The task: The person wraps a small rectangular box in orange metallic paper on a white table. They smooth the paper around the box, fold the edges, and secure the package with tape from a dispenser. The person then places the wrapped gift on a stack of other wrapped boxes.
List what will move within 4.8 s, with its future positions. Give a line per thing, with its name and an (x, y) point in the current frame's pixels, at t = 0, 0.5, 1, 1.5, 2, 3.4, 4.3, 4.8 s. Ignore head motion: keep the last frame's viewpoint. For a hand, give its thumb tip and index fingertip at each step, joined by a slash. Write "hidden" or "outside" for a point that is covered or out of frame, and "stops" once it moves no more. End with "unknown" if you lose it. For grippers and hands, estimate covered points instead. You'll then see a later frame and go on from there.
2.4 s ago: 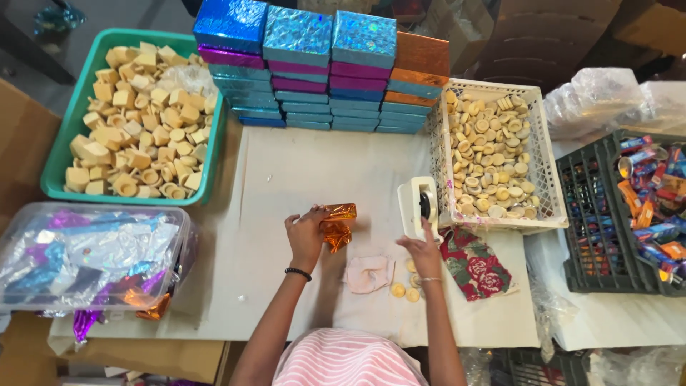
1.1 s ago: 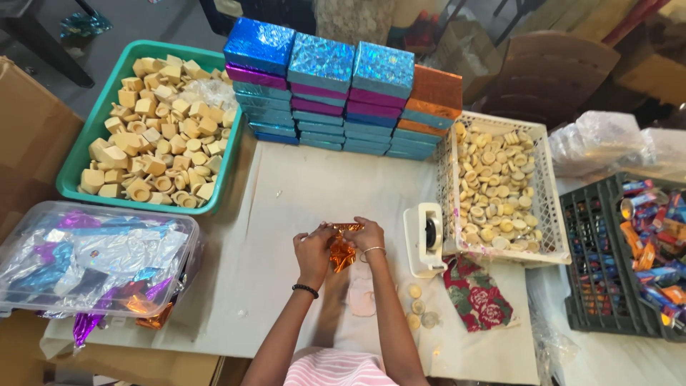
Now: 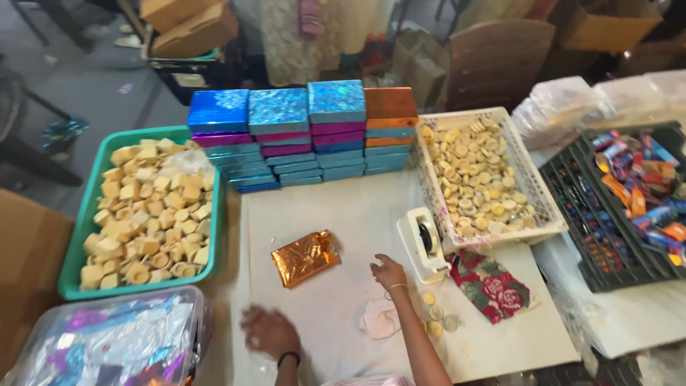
small box in orange metallic paper: (305, 257) (305, 257) (314, 252) (331, 255) (347, 255) (348, 248) (354, 246) (358, 252)
left hand: (279, 303)/(256, 297) (279, 302)/(259, 297) (278, 298)/(258, 293) (291, 298)/(266, 292) (340, 255)/(336, 229) (345, 243)/(346, 244) (341, 244)/(337, 251) (336, 244)/(335, 250)
right hand: (370, 267)/(374, 257) (353, 267)/(366, 248) (347, 270)/(346, 271) (368, 252)/(365, 251) (369, 259)/(370, 257) (378, 250)/(379, 249) (385, 245)/(386, 243) (388, 249)/(384, 244)

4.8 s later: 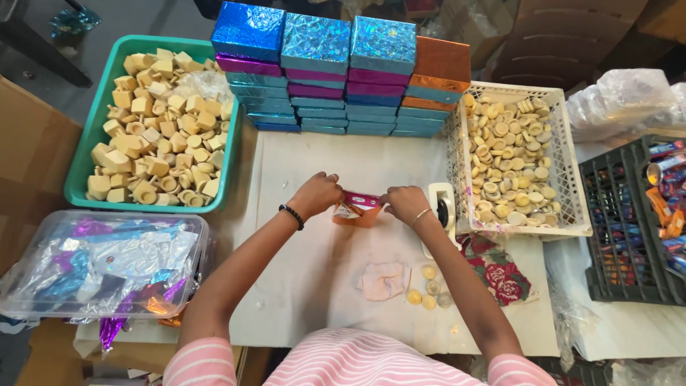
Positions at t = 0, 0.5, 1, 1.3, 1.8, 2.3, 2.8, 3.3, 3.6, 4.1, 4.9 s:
left hand: (332, 196)/(329, 203) (334, 199)/(332, 203) (341, 211)/(340, 211) (344, 215)/(345, 212) (350, 211)/(342, 211) (355, 218)/(347, 211) (328, 199)/(321, 172) (342, 212)/(334, 188) (341, 214)/(335, 193) (336, 210)/(333, 198) (322, 195)/(327, 185)
right hand: (385, 209)/(382, 203) (368, 220)/(372, 206) (360, 211)/(361, 208) (358, 209)/(359, 207) (357, 210)/(356, 202) (361, 226)/(379, 185) (359, 221)/(372, 184) (347, 218)/(361, 193) (348, 210)/(361, 192) (349, 204)/(357, 199) (347, 201)/(354, 201)

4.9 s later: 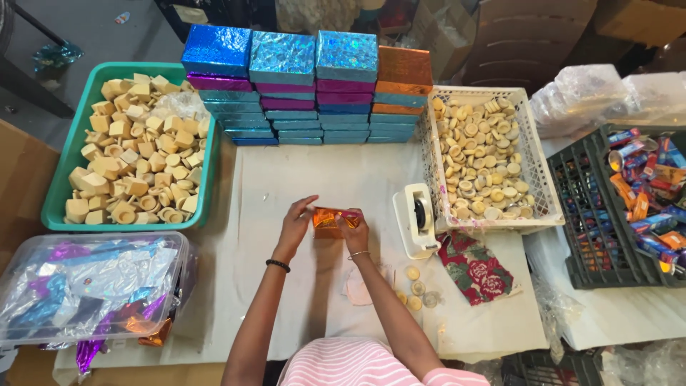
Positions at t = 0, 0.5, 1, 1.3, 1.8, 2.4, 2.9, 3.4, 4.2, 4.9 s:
small box in orange metallic paper: (336, 221) (330, 219) (332, 220) (321, 215) (330, 215) (334, 217) (333, 217) (336, 218) (329, 221) (330, 221)
left hand: (312, 208)/(317, 199) (326, 214)/(311, 200) (327, 213)/(321, 210) (316, 211)/(311, 207) (323, 209)/(319, 205) (326, 212)/(318, 208) (325, 213)/(317, 207) (330, 218)/(320, 210) (320, 218)/(309, 212) (324, 217)/(312, 213)
right hand: (337, 214)/(344, 214) (333, 215)/(339, 212) (334, 215)/(340, 211) (324, 212)/(329, 209) (330, 213)/(334, 209) (341, 213)/(342, 211) (342, 213)/(342, 211) (342, 215)/(341, 211) (337, 225)/(340, 216) (358, 210)/(363, 206)

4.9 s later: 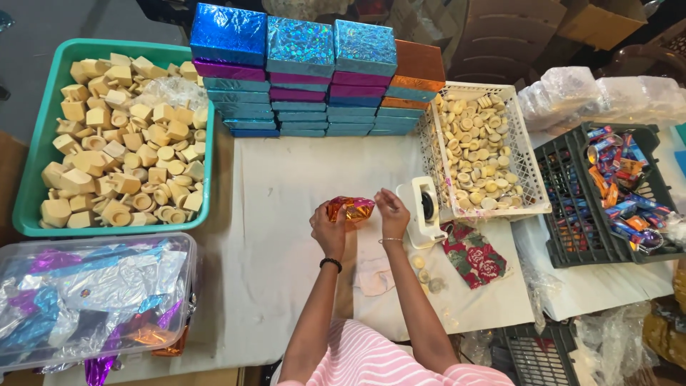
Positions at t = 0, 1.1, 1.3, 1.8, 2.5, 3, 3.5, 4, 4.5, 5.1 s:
left hand: (344, 206)/(331, 203) (341, 207)/(326, 203) (341, 206)/(327, 202) (344, 205)/(328, 202) (331, 214)/(322, 211) (339, 214)/(336, 210) (332, 208)/(330, 199) (334, 214)/(337, 199) (337, 223)/(338, 214) (331, 223)/(338, 213)
right hand: (377, 197)/(380, 193) (365, 209)/(368, 201) (364, 207)/(367, 203) (352, 219)/(359, 211) (350, 207)/(362, 213) (352, 208)/(362, 213) (366, 215)/(364, 209) (372, 220)/(366, 207) (372, 218)/(367, 209) (444, 235)/(453, 226)

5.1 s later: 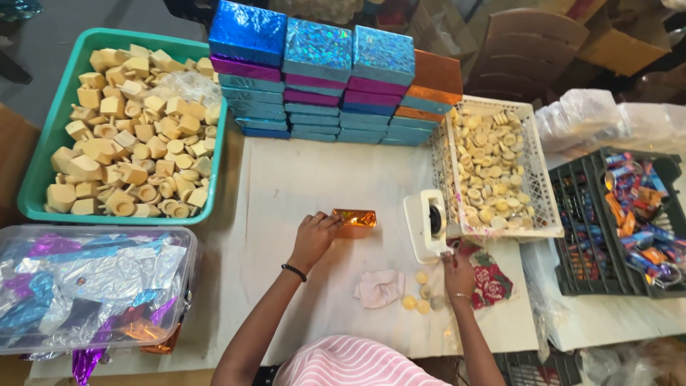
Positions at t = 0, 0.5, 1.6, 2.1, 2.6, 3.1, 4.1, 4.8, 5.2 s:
small box in orange metallic paper: (354, 222) (352, 227) (354, 225) (352, 226) (351, 225) (350, 222) (347, 222) (342, 220) (428, 131)
left hand: (333, 229)/(341, 220) (335, 228)/(340, 224) (334, 234)/(341, 225) (335, 236)/(340, 230) (335, 236)/(345, 225) (334, 236)/(347, 225) (328, 233)/(344, 224) (328, 278)/(329, 256) (332, 267)/(325, 246)
right hand: (449, 254)/(459, 245) (447, 255)/(447, 255) (358, 233)/(365, 239) (353, 218)/(357, 215) (359, 211)/(371, 193) (354, 219)/(370, 196) (355, 234)/(369, 208) (351, 226)/(367, 207) (427, 141)/(442, 124)

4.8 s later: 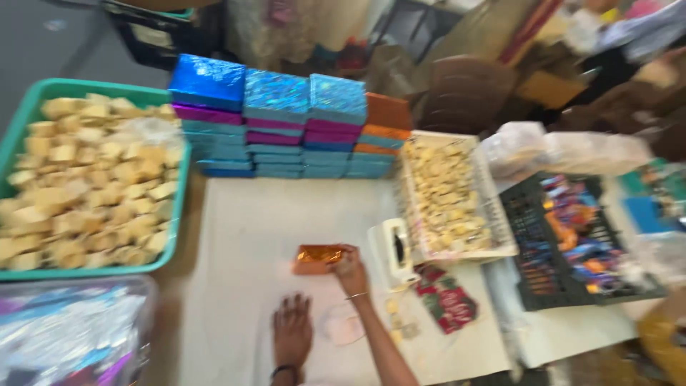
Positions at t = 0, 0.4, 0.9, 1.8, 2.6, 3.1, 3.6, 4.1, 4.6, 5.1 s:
small box in orange metallic paper: (319, 258) (392, 160) (389, 90) (410, 112) stops
left hand: (308, 319)/(308, 296) (312, 308)/(304, 286) (309, 308)/(301, 286) (318, 322)/(316, 302) outside outside outside outside outside outside
right hand: (329, 264)/(343, 244) (394, 178)/(406, 162) (355, 130)/(375, 103) (329, 281)/(335, 258) (319, 272)/(325, 253) (325, 276)/(332, 256) (338, 267)/(346, 251) (347, 276)/(353, 257) (345, 281)/(352, 260) (347, 285)/(353, 264)

